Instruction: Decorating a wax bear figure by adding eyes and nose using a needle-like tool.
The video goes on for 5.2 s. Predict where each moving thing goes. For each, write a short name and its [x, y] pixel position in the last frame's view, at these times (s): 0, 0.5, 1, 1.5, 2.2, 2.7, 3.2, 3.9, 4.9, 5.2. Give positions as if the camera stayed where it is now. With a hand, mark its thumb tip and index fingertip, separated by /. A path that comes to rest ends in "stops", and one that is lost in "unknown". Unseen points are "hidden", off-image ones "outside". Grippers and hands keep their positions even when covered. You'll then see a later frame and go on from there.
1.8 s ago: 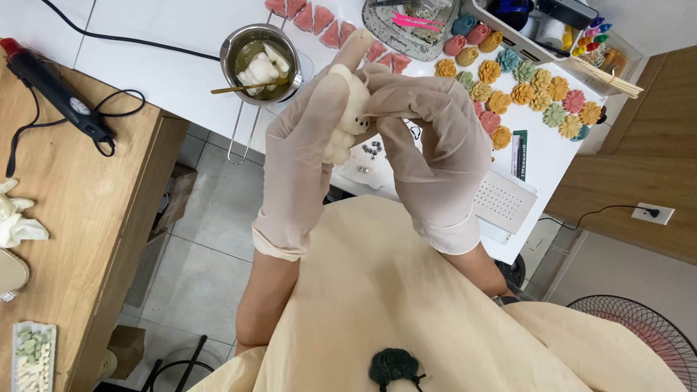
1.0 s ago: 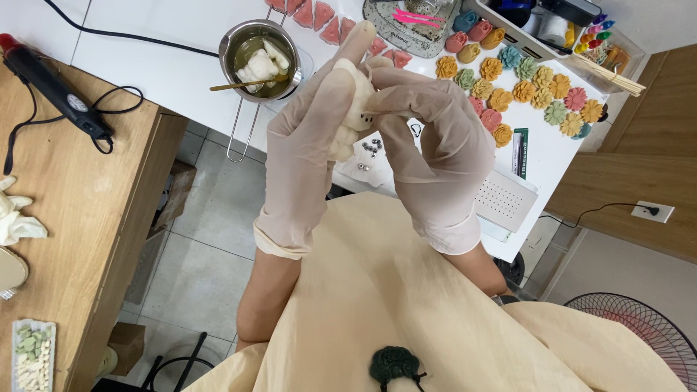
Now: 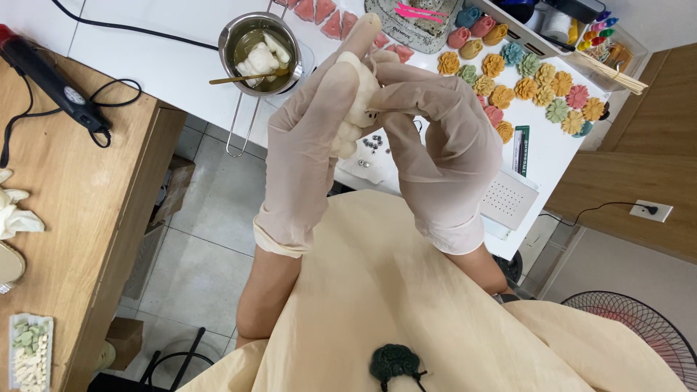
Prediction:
white wax bear figure: [357, 103] [359, 104] [360, 103] [384, 102] [419, 90] [419, 91] [420, 92] [420, 90] [420, 85] [405, 76]
thin wooden toothpick: [377, 110] [390, 106] [405, 102] [420, 97] hidden hidden hidden hidden [462, 106] [489, 103]
left hand: [340, 69]/[366, 28] [346, 73]/[367, 31] [346, 71]/[369, 31] [363, 56]/[402, 14] [389, 44]/outside [391, 45]/outside [395, 46]/outside [393, 47]/outside [373, 46]/outside [320, 58]/outside
right hand: [383, 118]/[386, 110] [385, 117]/[388, 103] [386, 114]/[389, 109] [418, 107]/[426, 97] [446, 105]/[485, 96] [439, 111]/[468, 97] [449, 108]/[492, 95] [452, 108]/[494, 95] [462, 114]/[489, 103] [478, 106]/[482, 95]

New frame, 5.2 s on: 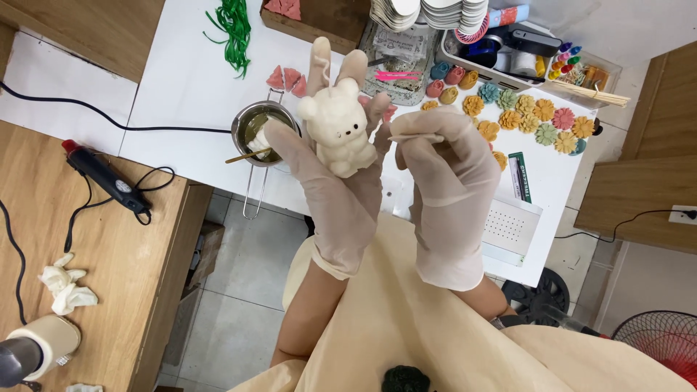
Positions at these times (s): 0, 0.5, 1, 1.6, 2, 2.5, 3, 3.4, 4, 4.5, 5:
white wax bear figure: [340, 128] [339, 120] [296, 202] [319, 196] [319, 197] [295, 153] [297, 130] [296, 134] stops
thin wooden toothpick: [415, 137] [403, 131] [365, 149] [348, 155] [351, 151] [349, 150] [316, 149] [318, 153] stops
left hand: [260, 129]/[315, 58] [268, 113]/[289, 52] [265, 179]/[302, 170] [305, 173]/[322, 179] [306, 174]/[323, 181] [249, 142]/[288, 107] [240, 135]/[270, 75] [242, 144]/[269, 79] [239, 143]/[267, 81] [240, 150]/[265, 83] [244, 150]/[268, 81]
right hand: [409, 141]/[406, 133] [407, 136]/[395, 119] [365, 150]/[359, 148] [343, 158]/[344, 155] [347, 153]/[348, 152] [348, 156]/[342, 145] [326, 152]/[324, 146] [328, 153]/[331, 150] [334, 156]/[339, 155] [334, 155]/[338, 149] [338, 156]/[342, 147]

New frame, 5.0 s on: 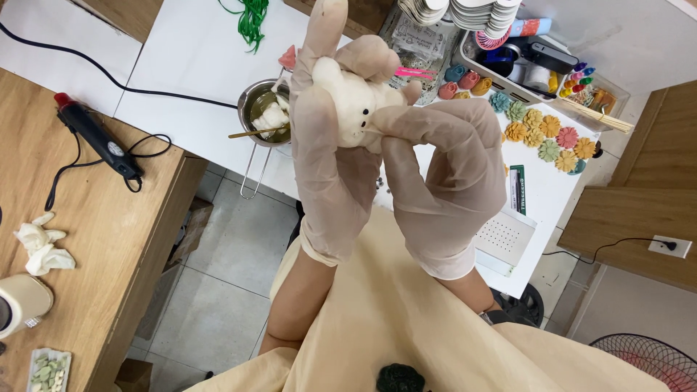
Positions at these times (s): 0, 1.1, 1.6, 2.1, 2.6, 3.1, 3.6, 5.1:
white wax bear figure: [355, 107] [360, 110] [363, 110] [367, 109] [369, 106] [337, 116] [313, 193] [318, 199]
thin wooden toothpick: [375, 132] [373, 138] [377, 140] [380, 140] [378, 139] [392, 135] [366, 148] [376, 123]
left hand: [309, 110]/[329, 46] [315, 117]/[338, 43] [325, 122]/[352, 50] [331, 115]/[358, 57] [335, 103]/[366, 48] [304, 88]/[336, 52] [309, 171]/[322, 169] [306, 179]/[325, 176]
right hand: [388, 136]/[400, 125] [389, 139]/[399, 134] [393, 141]/[401, 135] [399, 139]/[399, 130] [393, 133]/[397, 130] [411, 139]/[413, 137] [364, 152]/[358, 147] [377, 134]/[370, 120]

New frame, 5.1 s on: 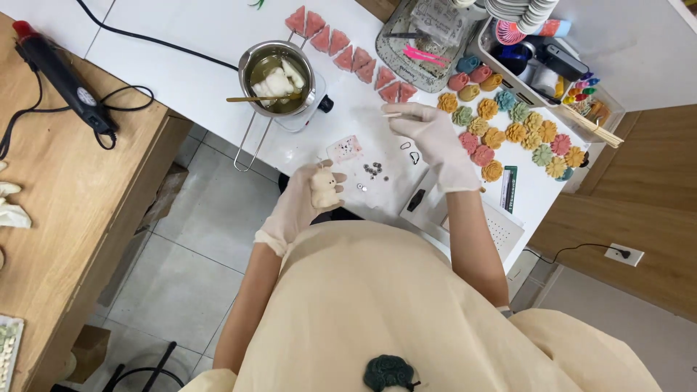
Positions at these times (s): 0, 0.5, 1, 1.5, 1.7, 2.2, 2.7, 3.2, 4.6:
white wax bear figure: [323, 187] [384, 167] [395, 169] [388, 170] [388, 170] [387, 169] [323, 163] [325, 171] [371, 108]
thin wooden toothpick: [393, 114] [422, 162] hidden hidden hidden hidden [401, 131] [367, 139] [431, 102]
left hand: [315, 166]/[332, 163] [377, 120]/[418, 114] [396, 126]/[421, 108] [392, 130]/[418, 111] [393, 134]/[417, 112] [388, 129]/[418, 114] [308, 123]/[353, 127] [320, 149]/[334, 153] [343, 65]/[397, 47]
right hand: [393, 125]/[387, 110] [431, 163]/[441, 153] [415, 163]/[423, 153] [411, 169]/[417, 156] [411, 168]/[416, 155] [413, 176]/[417, 162] [410, 136]/[406, 123] [361, 140]/[359, 137] [433, 111]/[437, 85]

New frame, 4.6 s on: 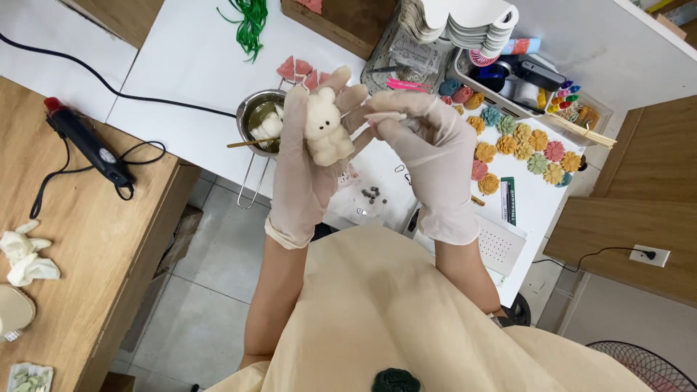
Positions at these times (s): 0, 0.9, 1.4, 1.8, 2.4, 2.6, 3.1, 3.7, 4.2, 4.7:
white wax bear figure: [326, 128] [354, 139] stops
thin wooden toothpick: [383, 117] [371, 134] [372, 133] hidden hidden hidden hidden hidden hidden hidden
left hand: [290, 95]/[343, 73] [331, 99]/[375, 76] [329, 94]/[372, 71] [327, 92]/[371, 73] [330, 93]/[375, 73] [330, 86]/[373, 74] [329, 86]/[373, 75] [331, 98]/[373, 79] [335, 101]/[375, 78] [339, 97]/[377, 77]
right hand: [387, 124]/[385, 101] [383, 130]/[382, 133] [388, 130]/[386, 123] [382, 129]/[384, 127] [382, 126]/[383, 122] [383, 128]/[385, 124] [384, 130]/[383, 127] [384, 133]/[384, 129] [378, 135]/[380, 128] [387, 125]/[384, 121]

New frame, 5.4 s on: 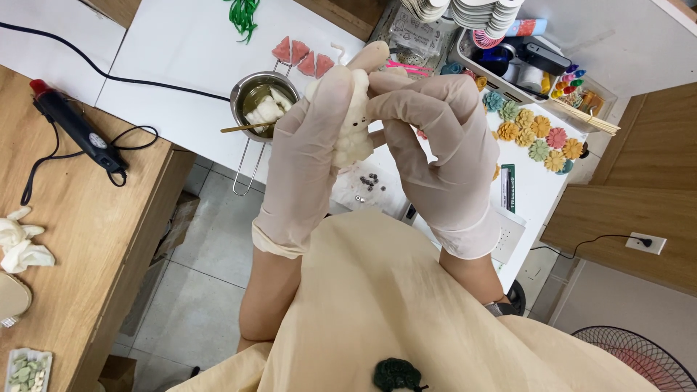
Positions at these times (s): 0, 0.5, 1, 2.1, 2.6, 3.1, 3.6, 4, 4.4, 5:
white wax bear figure: [354, 120] [320, 124] [313, 188] [311, 161] [332, 131] [340, 132] stops
thin wooden toothpick: hidden [389, 106] [356, 153] [375, 121] [350, 128] hidden hidden hidden hidden hidden
left hand: [334, 79]/[377, 55] [295, 72]/[340, 63] [307, 170]/[327, 172] [298, 140]/[329, 134] [299, 108]/[345, 69] [309, 112]/[348, 71] [315, 114]/[346, 71] [317, 118]/[344, 71] stops
right hand: [383, 113]/[384, 109] [404, 108]/[401, 100] [355, 156]/[352, 150] [375, 129]/[373, 115] [360, 130]/[356, 113] [369, 136]/[366, 131] stops

